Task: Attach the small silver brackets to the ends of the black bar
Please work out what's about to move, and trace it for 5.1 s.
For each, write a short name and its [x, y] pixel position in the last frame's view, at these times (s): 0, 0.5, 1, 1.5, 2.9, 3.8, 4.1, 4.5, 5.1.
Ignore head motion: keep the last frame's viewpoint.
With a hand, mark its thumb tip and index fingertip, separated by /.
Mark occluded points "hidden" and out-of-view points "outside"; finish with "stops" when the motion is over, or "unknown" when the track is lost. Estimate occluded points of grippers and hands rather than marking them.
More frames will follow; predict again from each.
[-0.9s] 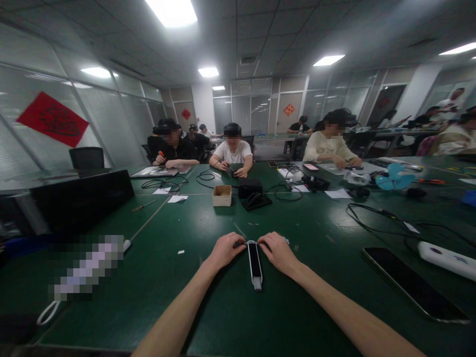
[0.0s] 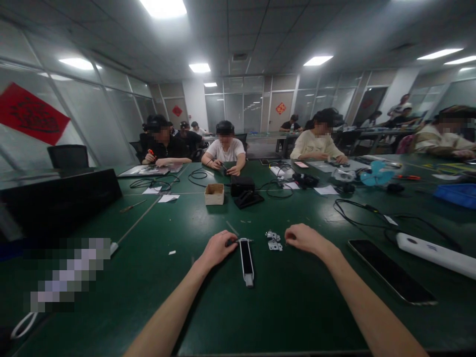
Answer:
left hand: [236, 244]/[237, 241] [237, 244]/[238, 241] [236, 244]/[237, 240] [245, 249]/[249, 244] [232, 244]/[236, 242] [234, 243]/[236, 242] [235, 242]/[237, 241] [235, 241]/[237, 243] [235, 239]/[236, 244]
right hand: [289, 240]/[287, 242] [290, 241]/[289, 245] [280, 231]/[281, 234] [250, 246]/[246, 245] [255, 241]/[252, 241] stops

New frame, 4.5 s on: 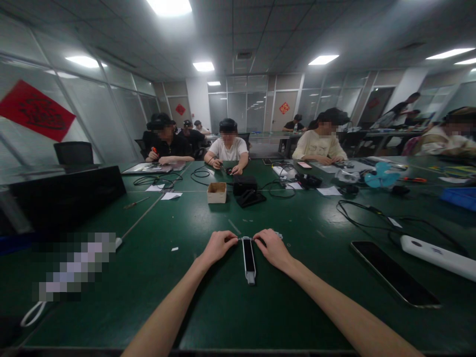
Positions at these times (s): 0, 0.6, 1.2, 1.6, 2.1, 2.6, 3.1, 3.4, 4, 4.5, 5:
right hand: [257, 239]/[253, 241] [256, 240]/[253, 241] [256, 239]/[253, 241] [257, 239]/[253, 241] [256, 239]/[253, 241] [256, 239]/[253, 241] [256, 239]/[253, 241] [264, 232]/[261, 230] [291, 243]/[288, 243] [292, 244]/[290, 246] [288, 242]/[288, 243]

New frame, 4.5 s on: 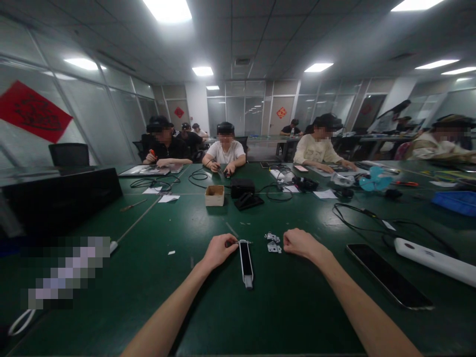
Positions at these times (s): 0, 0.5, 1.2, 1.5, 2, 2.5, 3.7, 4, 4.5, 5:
left hand: [238, 245]/[238, 244] [238, 245]/[238, 245] [236, 247]/[236, 243] [236, 247]/[235, 240] [247, 250]/[247, 248] [246, 249]/[248, 245] [235, 245]/[237, 244] stops
right hand: [289, 247]/[287, 249] [285, 246]/[285, 246] [288, 242]/[288, 246] [280, 236]/[283, 240] [250, 247]/[249, 250] [251, 245]/[249, 249] [253, 243]/[251, 243] stops

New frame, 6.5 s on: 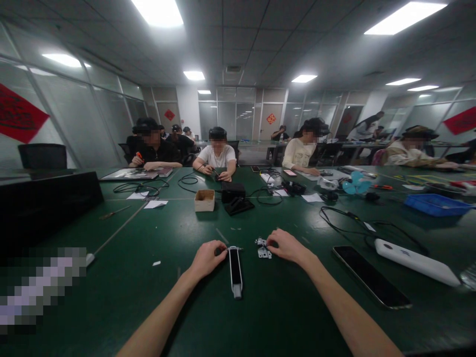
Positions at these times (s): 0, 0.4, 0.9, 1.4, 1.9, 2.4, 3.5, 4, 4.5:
left hand: [227, 252]/[227, 252] [226, 252]/[227, 252] [225, 255]/[227, 251] [232, 254]/[234, 250] [235, 256]/[239, 252] [222, 248]/[222, 249] [224, 253]/[225, 254] stops
right hand: [269, 247]/[268, 248] [270, 242]/[271, 245] [246, 252]/[245, 256] [241, 250]/[239, 254] [239, 252]/[237, 256] [244, 249]/[243, 252] stops

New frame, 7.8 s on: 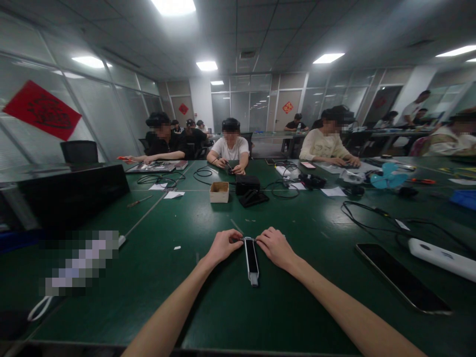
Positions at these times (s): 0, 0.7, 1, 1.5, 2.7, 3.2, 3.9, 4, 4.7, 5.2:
right hand: [259, 241]/[256, 241] [259, 241]/[256, 241] [259, 241]/[256, 241] [258, 240]/[255, 241] [283, 225]/[282, 229] [287, 228]/[284, 225] [278, 230]/[274, 230] [277, 230]/[273, 232] [276, 234]/[278, 238] [275, 233]/[277, 235]

